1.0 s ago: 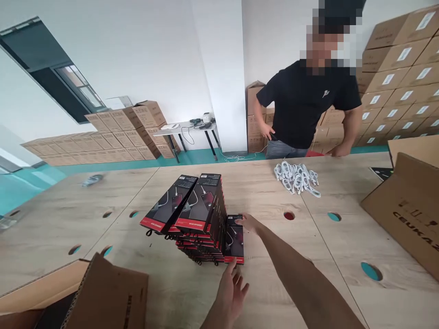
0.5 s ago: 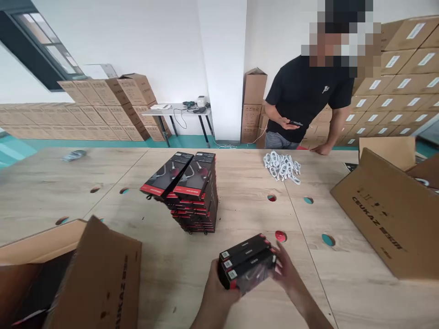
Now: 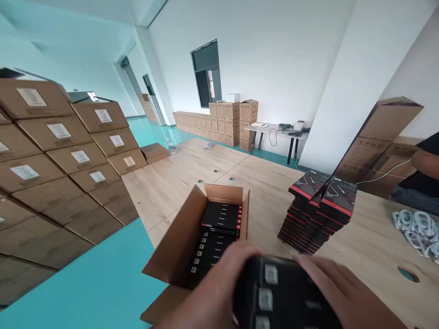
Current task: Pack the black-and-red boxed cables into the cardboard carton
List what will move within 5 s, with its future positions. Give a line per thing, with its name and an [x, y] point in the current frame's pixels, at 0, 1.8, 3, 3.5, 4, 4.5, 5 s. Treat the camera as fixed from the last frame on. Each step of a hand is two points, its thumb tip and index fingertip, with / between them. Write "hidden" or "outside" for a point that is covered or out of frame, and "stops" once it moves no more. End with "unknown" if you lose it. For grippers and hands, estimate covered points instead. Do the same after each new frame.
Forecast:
thick bunch of black-and-red cable boxes: [338, 200] [320, 184] hidden [201, 244] [200, 271] [196, 264] [211, 268]
left hand: [255, 317]/[261, 249] [317, 187]/[312, 182] unknown
right hand: [314, 313]/[296, 261] [335, 188]/[316, 197] unknown

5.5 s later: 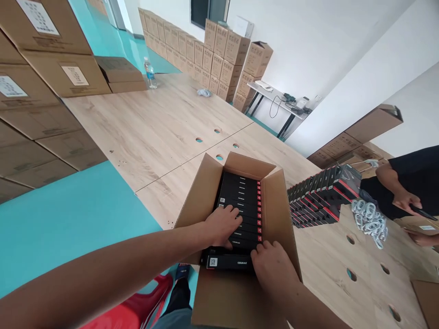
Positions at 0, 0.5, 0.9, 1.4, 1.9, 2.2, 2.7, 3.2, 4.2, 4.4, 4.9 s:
black-and-red cable box: [232, 261] [235, 263] [234, 263] [237, 259] [235, 262] [263, 259] [342, 225] [317, 243] [237, 260] stops
left hand: [232, 250]/[236, 222] [236, 253]/[243, 222] [236, 252]/[243, 222] [236, 251]/[243, 223] [237, 252]/[244, 222] [238, 253]/[244, 228] [234, 244]/[241, 235] [232, 240]/[237, 229] [235, 215]/[234, 193] [237, 217]/[234, 194] [233, 230]/[232, 204]
right hand: [262, 259]/[257, 262] [264, 261]/[258, 266] [255, 262]/[252, 267] [265, 267]/[252, 261] [262, 271]/[246, 262] [285, 254]/[279, 254] [324, 245]/[329, 268] [310, 261]/[306, 262] [252, 202]/[242, 191] [247, 191]/[236, 179] [239, 193]/[236, 180]

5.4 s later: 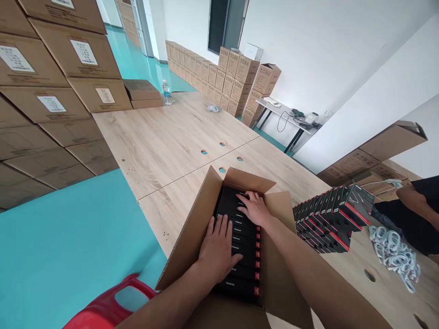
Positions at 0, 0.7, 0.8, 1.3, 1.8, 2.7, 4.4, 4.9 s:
black-and-red cable box: hidden hidden hidden hidden hidden [354, 218] [372, 208] [281, 302]
left hand: [242, 255]/[231, 222] outside/[220, 282] outside/[220, 285] outside/[220, 288] outside/[221, 296] outside unknown
right hand: [239, 207]/[237, 194] [227, 216]/[231, 209] [227, 217]/[229, 210] [220, 229]/[223, 220] [220, 233]/[219, 229] [214, 280]/[215, 237] [369, 226]/[356, 205] [298, 300]/[266, 277]

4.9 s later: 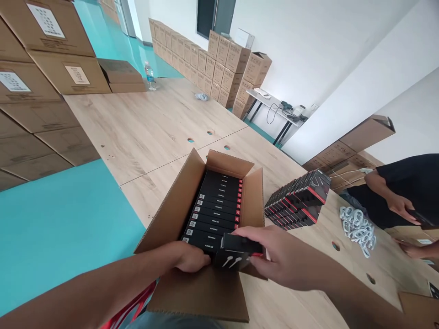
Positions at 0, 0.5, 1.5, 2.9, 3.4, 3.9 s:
black-and-red cable box: [238, 252] [200, 254] [211, 257] hidden hidden hidden
black-and-red cable box: hidden [318, 183] [318, 183] hidden [209, 216] [214, 237]
right hand: [257, 255]/[232, 239] [211, 269]/[204, 253] [309, 220]/[302, 209] [206, 265]/[202, 262] [182, 257]/[191, 266] [181, 255]/[192, 253]

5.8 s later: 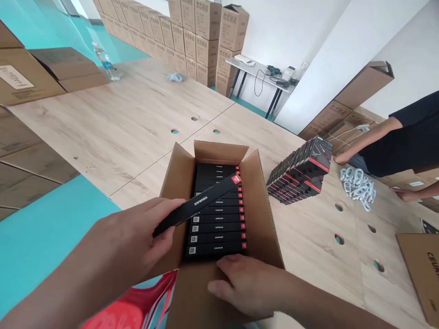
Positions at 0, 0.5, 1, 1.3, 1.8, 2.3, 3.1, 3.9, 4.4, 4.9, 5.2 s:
black-and-red cable box: [199, 203] [186, 218] [200, 247] [209, 265] [226, 250] [229, 252] [229, 254] [217, 249] [223, 250] [224, 254] [219, 251]
left hand: [167, 226]/[185, 207] [151, 244]/[174, 228] unknown

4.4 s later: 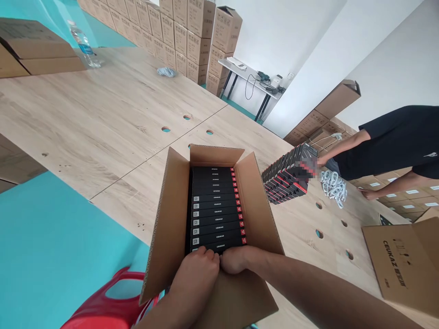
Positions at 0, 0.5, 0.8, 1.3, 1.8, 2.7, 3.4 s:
black-and-red cable box: [308, 159] [308, 159] [308, 159] [308, 155] [337, 180] [230, 243] [213, 255]
left hand: [206, 266]/[214, 270] [204, 263]/[212, 260] [186, 264]/[195, 265] [240, 254]/[226, 268] [243, 262]/[234, 248] [203, 270]/[209, 231] [195, 266]/[203, 271]
right hand: [226, 268]/[222, 273] [265, 255]/[248, 237] [319, 230]/[301, 218] [295, 159]/[312, 151] [344, 200]/[334, 173] [243, 242]/[240, 238] [224, 264]/[218, 253]

